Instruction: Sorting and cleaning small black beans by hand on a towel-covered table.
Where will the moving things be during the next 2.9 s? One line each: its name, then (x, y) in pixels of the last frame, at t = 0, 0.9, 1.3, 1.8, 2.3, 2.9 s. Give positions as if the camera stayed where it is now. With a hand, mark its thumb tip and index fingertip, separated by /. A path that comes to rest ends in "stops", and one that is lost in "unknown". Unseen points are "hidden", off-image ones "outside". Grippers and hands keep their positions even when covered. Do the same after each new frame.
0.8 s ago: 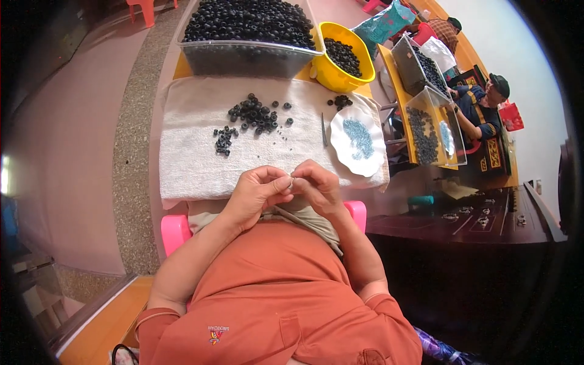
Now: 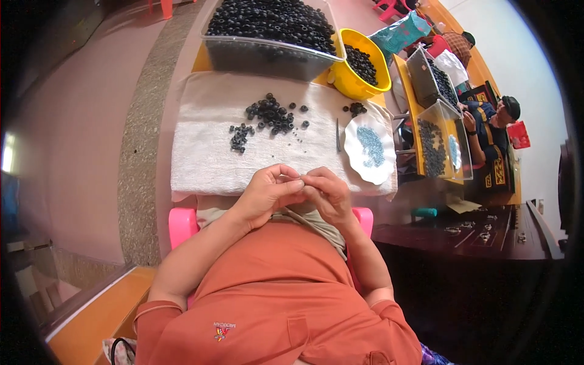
right hand: (305, 190)/(303, 179) (256, 137)/(259, 131) (258, 139)/(261, 135) (268, 151)/(263, 146) (270, 152)/(269, 148) (274, 155)/(271, 151)

